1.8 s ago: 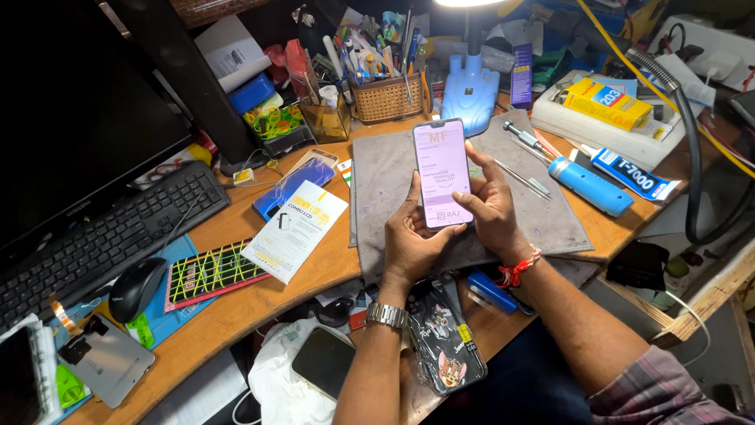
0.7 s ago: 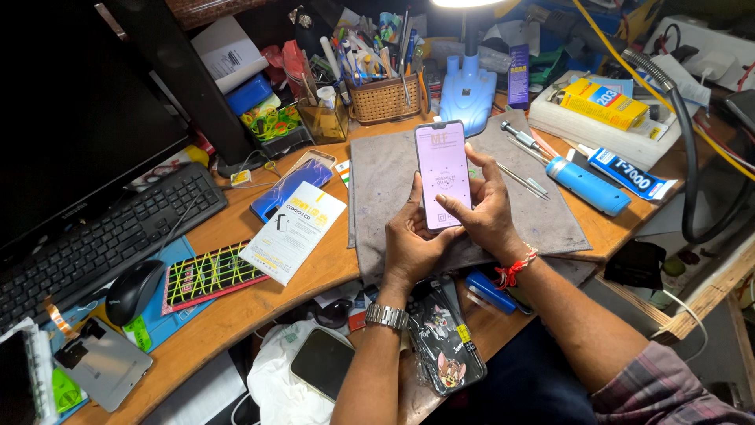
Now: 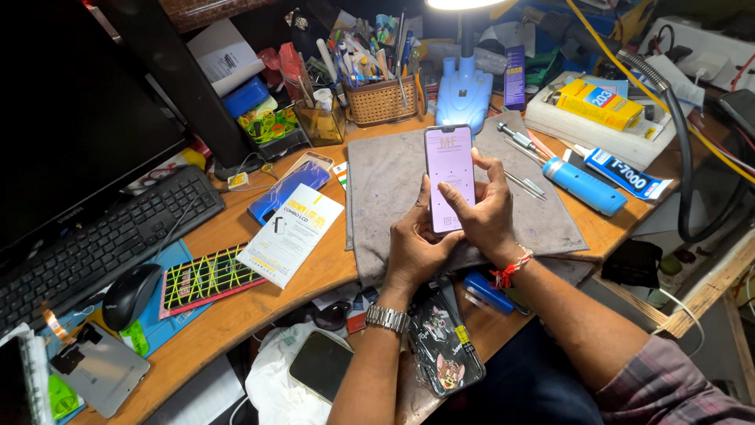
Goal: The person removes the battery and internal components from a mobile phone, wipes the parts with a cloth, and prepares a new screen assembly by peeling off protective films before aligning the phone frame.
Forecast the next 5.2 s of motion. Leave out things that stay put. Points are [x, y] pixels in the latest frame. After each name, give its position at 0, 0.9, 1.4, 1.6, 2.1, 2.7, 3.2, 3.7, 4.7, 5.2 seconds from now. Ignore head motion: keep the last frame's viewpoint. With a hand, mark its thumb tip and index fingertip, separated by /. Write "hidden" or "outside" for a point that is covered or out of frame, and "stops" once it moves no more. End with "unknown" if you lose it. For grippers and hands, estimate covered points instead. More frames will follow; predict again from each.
phone frame with circuit board: [452, 181] [456, 183] [443, 177] stops
replacement screen assembly with blue back: [451, 178] [455, 182] [442, 175] stops
left hand: [461, 233]/[424, 174] [463, 237]/[428, 173] [458, 230]/[413, 171] [456, 229]/[410, 171] stops
right hand: [443, 188]/[469, 155] [472, 176]/[477, 162] [469, 187]/[463, 151] [463, 196]/[460, 145] [457, 202]/[455, 144] [460, 214]/[456, 144] [461, 202]/[456, 144] [458, 201]/[456, 144] [451, 218]/[458, 146] [468, 206]/[456, 144]

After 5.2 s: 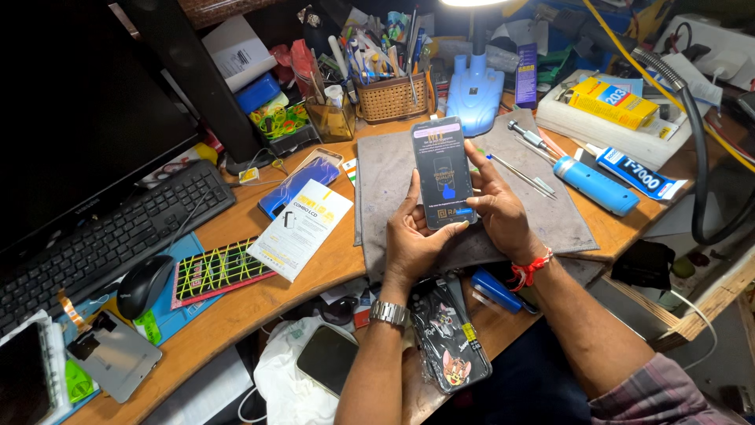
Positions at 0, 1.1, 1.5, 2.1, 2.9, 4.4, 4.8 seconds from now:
right hand: [475, 203]/[464, 142] [445, 217]/[461, 141] [444, 217]/[459, 143] [462, 202]/[460, 142] [445, 215]/[461, 145] stops

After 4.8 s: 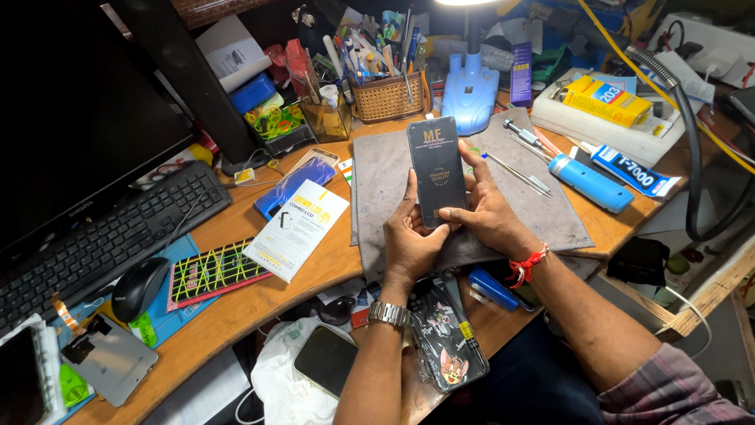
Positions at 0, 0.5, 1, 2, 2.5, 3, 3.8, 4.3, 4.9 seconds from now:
phone frame with circuit board: [439, 175] [439, 175] [439, 172] [438, 174] [442, 173] [403, 198] stops
replacement screen assembly with blue back: [438, 172] [438, 173] [438, 170] [438, 172] [442, 171] [383, 192] hidden hidden hidden
left hand: [453, 222]/[409, 167] [450, 223]/[408, 168] [451, 220]/[408, 167] [448, 221]/[407, 169] [459, 226]/[412, 169] [389, 193]/[427, 189] [371, 189]/[406, 170] stops
right hand: [442, 216]/[458, 143] [441, 215]/[457, 141] [443, 212]/[441, 169] [440, 213]/[439, 169] [450, 201]/[446, 167] [418, 253]/[408, 197] [415, 190]/[412, 172] [405, 202]/[415, 169] [409, 207]/[417, 170]

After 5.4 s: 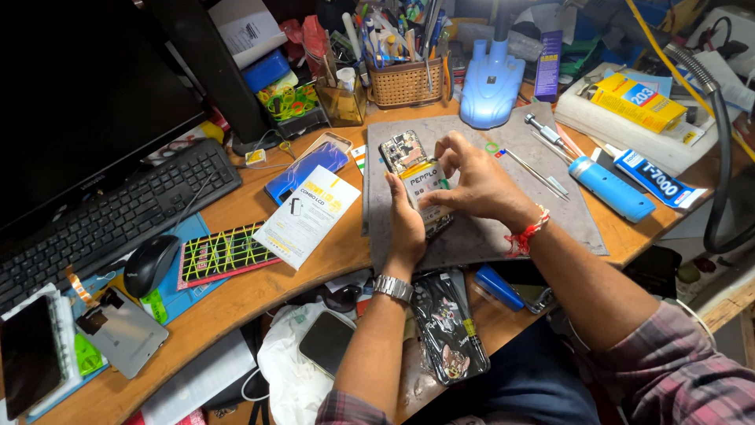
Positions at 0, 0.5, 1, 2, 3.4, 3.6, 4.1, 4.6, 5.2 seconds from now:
phone frame with circuit board: [416, 182] [410, 184] [412, 182] [408, 178] [418, 182] [427, 179] [511, 134] [516, 175] [503, 182]
replacement screen assembly with blue back: hidden hidden hidden hidden [394, 161] [402, 170] [403, 182] stops
white and yellow phone battery: [423, 189] [523, 174] stops
left hand: [385, 179]/[420, 162] [370, 175]/[427, 160] [371, 174]/[430, 160] [376, 174]/[413, 154] [387, 180]/[418, 163] [377, 178]/[420, 161] [360, 178]/[419, 158] [347, 178]/[417, 154] [343, 178]/[415, 151]
right hand: [424, 204]/[441, 158] [528, 161]/[531, 134] [453, 135]/[459, 126] [404, 174]/[400, 167] [401, 176]/[410, 123] [415, 174]/[431, 121] [537, 123]/[547, 88] [516, 139]/[508, 133] [494, 155]/[497, 149]

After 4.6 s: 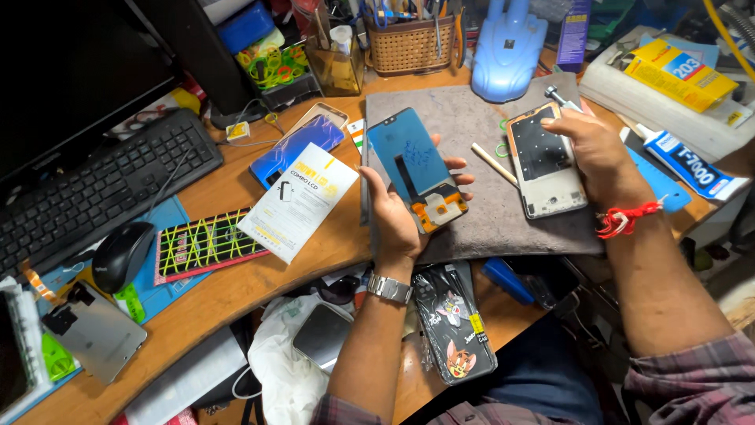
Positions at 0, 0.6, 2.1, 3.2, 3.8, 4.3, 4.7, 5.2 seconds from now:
right hand: [550, 121]/[538, 112] [529, 143]/[532, 136] [458, 236]/[459, 217] [459, 240]/[460, 224] [537, 260]/[537, 258] outside [457, 31]/[454, 6] [410, 121]/[404, 117]

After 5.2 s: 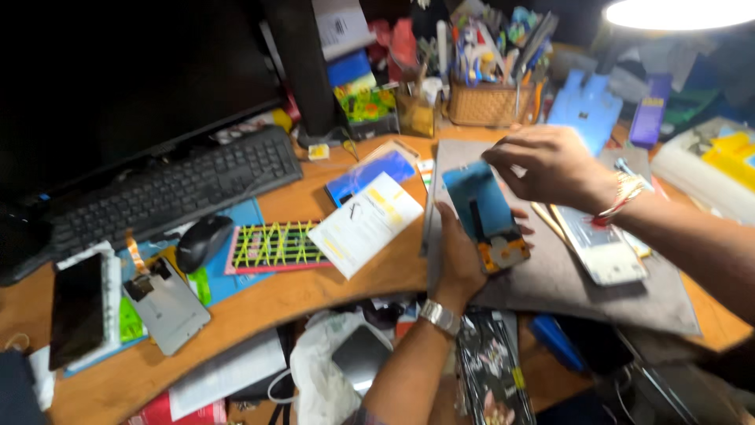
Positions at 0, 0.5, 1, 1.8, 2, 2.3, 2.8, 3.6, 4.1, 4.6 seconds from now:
replacement screen assembly with blue back: [486, 216] [491, 212] [493, 211] [499, 211] stops
small yellowish wiping cloth: hidden hidden hidden hidden hidden [443, 386] [552, 307] [530, 264] [533, 264] [525, 263]
left hand: [434, 203]/[505, 192] [437, 197]/[508, 182] [441, 193]/[512, 186] [448, 189]/[520, 184] [449, 190]/[522, 187] [448, 190]/[520, 185] [450, 192]/[518, 182] [458, 197]/[518, 192] [459, 197]/[522, 209] [456, 196]/[521, 207]
right hand: [494, 164]/[490, 160] outside/[746, 287] [495, 373]/[493, 362] [433, 360]/[426, 340] [433, 364]/[422, 342] [480, 380]/[472, 374] [557, 288]/[544, 262] [515, 259]/[522, 248] stops

